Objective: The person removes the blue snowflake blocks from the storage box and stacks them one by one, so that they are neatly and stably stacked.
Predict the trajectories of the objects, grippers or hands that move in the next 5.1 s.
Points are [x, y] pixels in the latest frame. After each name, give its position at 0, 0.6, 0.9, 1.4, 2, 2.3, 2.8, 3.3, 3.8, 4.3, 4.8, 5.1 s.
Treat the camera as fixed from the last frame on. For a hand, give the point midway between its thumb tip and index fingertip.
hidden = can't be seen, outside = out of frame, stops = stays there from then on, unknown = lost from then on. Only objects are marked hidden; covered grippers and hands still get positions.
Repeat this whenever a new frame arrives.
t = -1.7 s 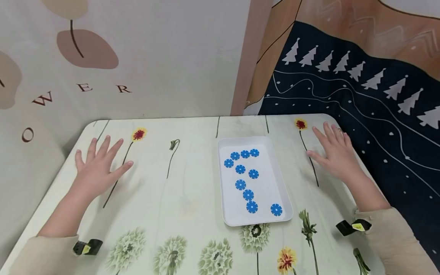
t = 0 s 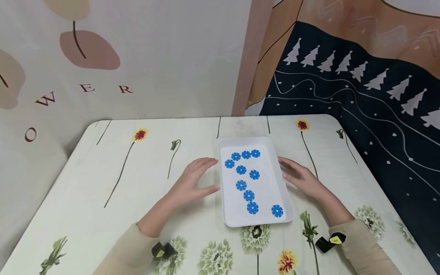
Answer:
blue snowflake block: [241, 186] [241, 186] [241, 186] [241, 186] [241, 185] [241, 186] [239, 184] [238, 179] [225, 177] [208, 180] [198, 187] [197, 189]
left hand: [212, 174] [229, 179] [234, 183] [236, 186] [236, 187] [236, 188] [234, 186] [232, 181] [220, 179] [203, 181] [192, 189] [191, 191]

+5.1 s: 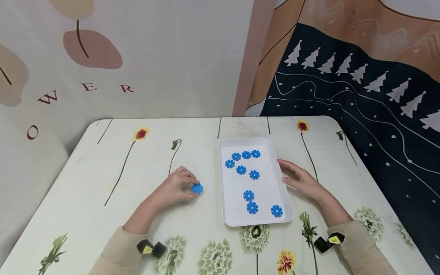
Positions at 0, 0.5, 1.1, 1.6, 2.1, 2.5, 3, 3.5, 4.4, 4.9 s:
left hand: [192, 191] [193, 193] [194, 192] [203, 190] [222, 194] [238, 196] [243, 196] stops

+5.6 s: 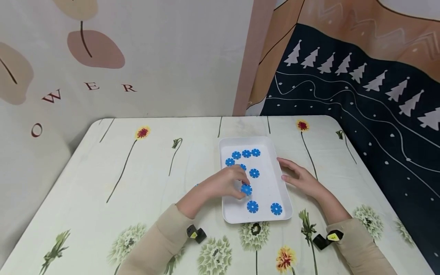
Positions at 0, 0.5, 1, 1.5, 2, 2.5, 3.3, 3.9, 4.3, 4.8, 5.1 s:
blue snowflake block: [247, 189] [230, 186] [210, 182] [202, 185] [199, 187] stops
left hand: [241, 192] [224, 187] [204, 184] [196, 187] [194, 189] [194, 190] [194, 191] [195, 187] [208, 189] [230, 197] [239, 204]

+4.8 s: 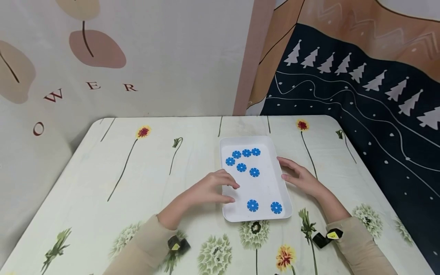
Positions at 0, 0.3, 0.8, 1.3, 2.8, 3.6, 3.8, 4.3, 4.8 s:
blue snowflake block: [252, 205] [252, 205] [252, 205] [253, 205] [251, 200] [242, 194] [235, 192] [218, 188] [203, 185]
left hand: [230, 196] [239, 202] [246, 206] [247, 210] [247, 203] [236, 197] [230, 194] [212, 191] [198, 188]

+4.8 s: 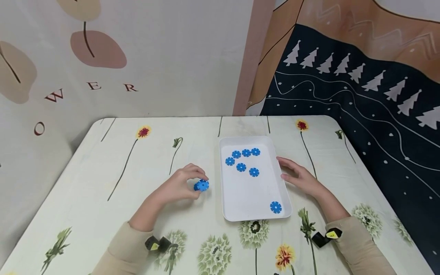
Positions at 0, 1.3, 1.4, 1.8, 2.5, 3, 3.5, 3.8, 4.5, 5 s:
left hand: [197, 188] [192, 189] [193, 189] [193, 189] [195, 185] [211, 186] [238, 194] [252, 200] [271, 210] [272, 211]

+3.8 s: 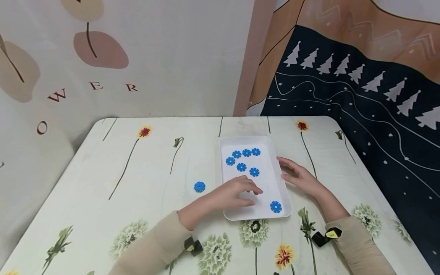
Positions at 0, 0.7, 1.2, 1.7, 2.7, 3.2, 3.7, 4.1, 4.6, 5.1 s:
blue snowflake block: [276, 206] [276, 206] [276, 206] [276, 209] [270, 206] [272, 203] [264, 197] [248, 190] [229, 186] [210, 181]
left hand: [252, 200] [271, 209] [272, 210] [272, 212] [266, 210] [268, 207] [259, 199] [243, 192] [223, 188] [204, 183]

